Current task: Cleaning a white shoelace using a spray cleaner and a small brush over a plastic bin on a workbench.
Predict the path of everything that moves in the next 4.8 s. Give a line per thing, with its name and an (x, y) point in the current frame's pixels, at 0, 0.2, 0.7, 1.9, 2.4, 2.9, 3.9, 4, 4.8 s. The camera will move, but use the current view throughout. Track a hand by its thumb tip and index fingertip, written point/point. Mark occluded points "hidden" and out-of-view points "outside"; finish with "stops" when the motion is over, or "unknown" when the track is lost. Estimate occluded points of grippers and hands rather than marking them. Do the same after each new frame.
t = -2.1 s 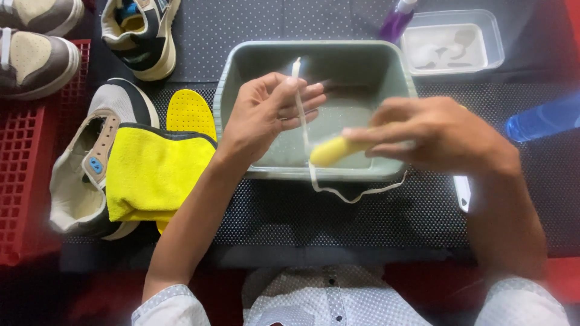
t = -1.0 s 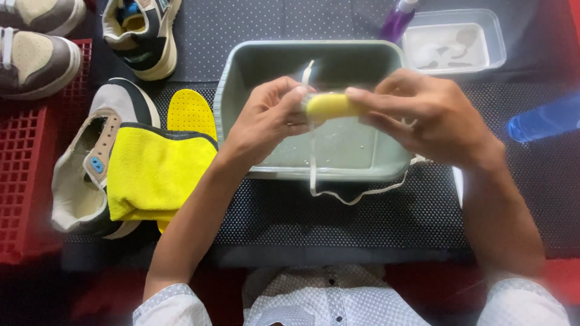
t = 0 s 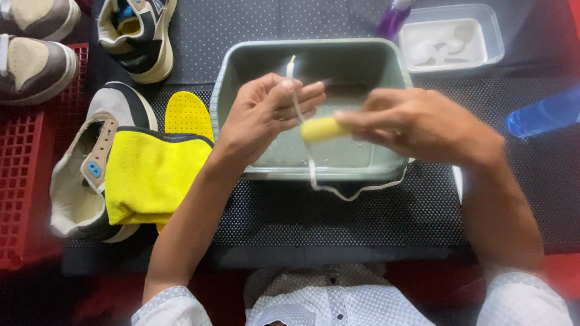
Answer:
yellow scrub brush: (341, 127) (348, 117) (364, 161) (336, 106) (337, 126) (344, 126) (341, 134) (340, 113) (338, 124)
white shoelace: (313, 176) (313, 170) (312, 165) (318, 164) (311, 162) stops
left hand: (295, 81)/(302, 92) (295, 80)/(301, 93) (282, 72)/(291, 80) (297, 84)/(301, 97) (291, 79)/(295, 94) (293, 82)/(296, 97) (289, 77)/(292, 90) stops
right hand: (362, 138)/(336, 120) (368, 134)/(347, 112) (395, 165)/(359, 156) (354, 125)/(338, 98) (357, 142)/(334, 119) (363, 137)/(339, 116) (362, 146)/(338, 124) (361, 131)/(344, 103) (359, 140)/(339, 116)

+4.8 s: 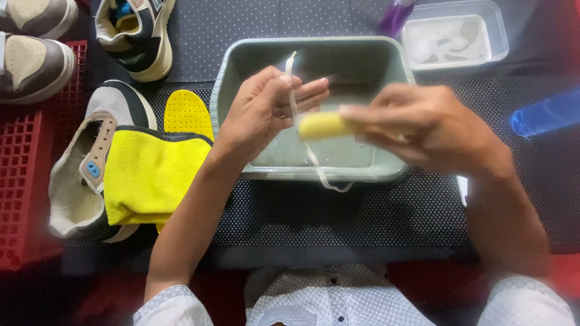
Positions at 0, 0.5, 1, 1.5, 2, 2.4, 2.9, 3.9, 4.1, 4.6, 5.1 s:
yellow scrub brush: (342, 124) (345, 100) (333, 114) (348, 122) (345, 125) (340, 107) (348, 123) (346, 101) (366, 70) (363, 92) (363, 93)
left hand: (290, 78)/(297, 88) (296, 82)/(298, 94) (294, 79)/(300, 93) (302, 83)/(311, 64) (297, 75)/(312, 79) (302, 76)/(320, 84) (300, 79)/(318, 72) (313, 99)/(332, 91) (317, 104)/(332, 93) (319, 110)/(335, 95) (319, 109)/(334, 98)
right hand: (363, 140)/(342, 116) (360, 124)/(346, 93) (352, 131)/(334, 105) (367, 137)/(344, 114) (365, 138)/(342, 118) (358, 127)/(343, 97) (371, 138)/(350, 115) (362, 112)/(350, 79) (376, 90)/(372, 54) (377, 111)/(367, 83) (380, 107)/(371, 77)

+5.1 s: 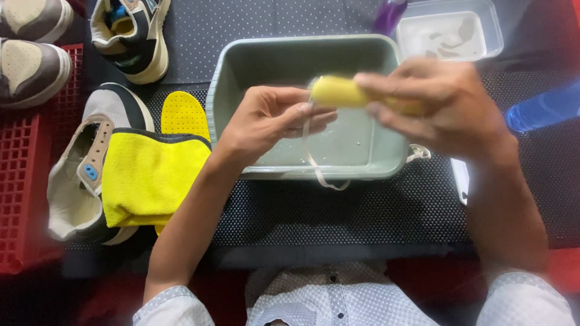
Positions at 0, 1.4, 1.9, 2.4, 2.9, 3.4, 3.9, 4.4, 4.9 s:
yellow scrub brush: (356, 93) (358, 86) (375, 56) (361, 81) (364, 95) (366, 75) (367, 80) (375, 68) (349, 101)
left hand: (312, 109)/(328, 98) (325, 137)/(340, 126) (319, 111)/(319, 70) (315, 123)/(317, 69) (321, 133)/(325, 71) (315, 135)/(322, 74) (314, 139)/(326, 81) (314, 120)/(314, 64) (302, 92)/(319, 75)
right hand: (373, 107)/(364, 77) (348, 98)/(357, 88) (355, 83)/(374, 42) (361, 103)/(360, 66) (377, 125)/(364, 89) (376, 101)/(372, 66) (378, 104)/(370, 70) (380, 86)/(383, 49) (360, 117)/(350, 87)

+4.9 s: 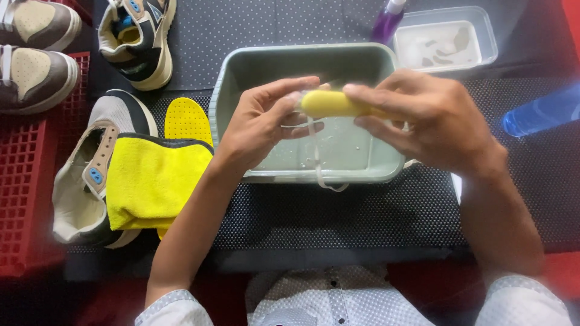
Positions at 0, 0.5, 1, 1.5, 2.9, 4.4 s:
yellow scrub brush: (348, 105) (349, 94) (337, 159) (341, 141) (351, 140) (347, 139)
white shoelace: (317, 156) (331, 155) (305, 137) (317, 172) (323, 171) (316, 171)
left hand: (302, 97)/(319, 81) (299, 94)/(312, 74) (284, 82)/(298, 62) (291, 89)/(306, 66) (299, 92)/(314, 67) (304, 100)/(319, 74)
right hand: (359, 121)/(348, 92) (362, 120)/(353, 85) (364, 167)/(338, 153) (364, 151)/(338, 131) (370, 148)/(347, 126) (369, 141)/(350, 119)

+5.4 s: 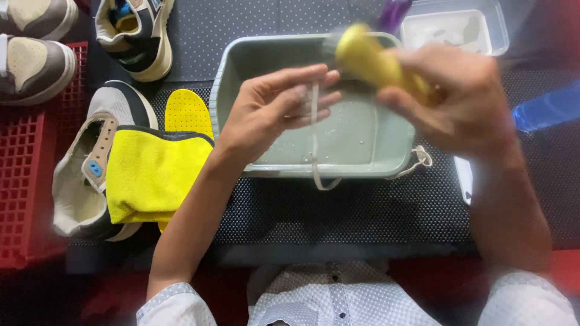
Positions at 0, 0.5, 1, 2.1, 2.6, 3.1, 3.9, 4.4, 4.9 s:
yellow scrub brush: (382, 66) (382, 84) (381, 92) (392, 80) (372, 118) (366, 172) (376, 91) (460, 45) (427, 63)
white shoelace: (314, 156) (318, 159) (317, 159) (331, 150) stops
left hand: (308, 95)/(324, 68) (322, 126)/(346, 103) (323, 129)/(347, 108) (307, 91)/(324, 65) (307, 89)/(324, 62) (299, 85)/(318, 56) (305, 88)/(322, 61) stops
right hand: (377, 102)/(379, 63) (347, 113)/(365, 75) (347, 119)/(373, 81) (387, 101)/(391, 57) (381, 140)/(364, 108) (383, 183)/(353, 166) (393, 104)/(388, 75) (455, 56)/(457, 43) (432, 79)/(436, 38)

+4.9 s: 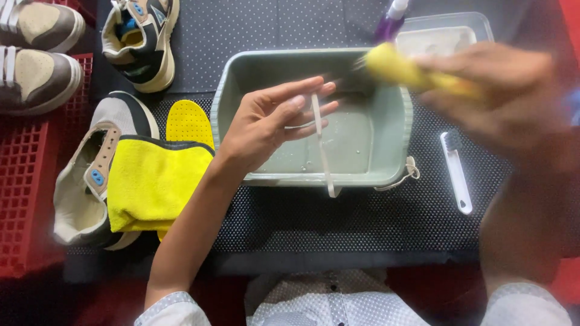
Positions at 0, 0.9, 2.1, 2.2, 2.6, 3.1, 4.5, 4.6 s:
yellow scrub brush: (419, 78) (354, 121) (353, 113) (354, 148) (358, 114) (363, 114) (361, 177) (368, 176)
white shoelace: (324, 161) (326, 162) (324, 163) (316, 142) (324, 161) (324, 163) (319, 158) (320, 157)
left hand: (304, 102)/(322, 78) (299, 99)/(315, 70) (302, 103)/(319, 72) (294, 97)/(311, 67) (301, 99)/(319, 74) (303, 102)/(320, 74) (290, 91)/(307, 63) (290, 91)/(309, 64)
right hand: (424, 93)/(427, 55) (373, 142)/(350, 118) (362, 133)/(355, 109) (366, 156)/(349, 137) (365, 131)/(357, 106) (367, 133)/(365, 105) (378, 192)/(367, 176) (386, 189)/(371, 167)

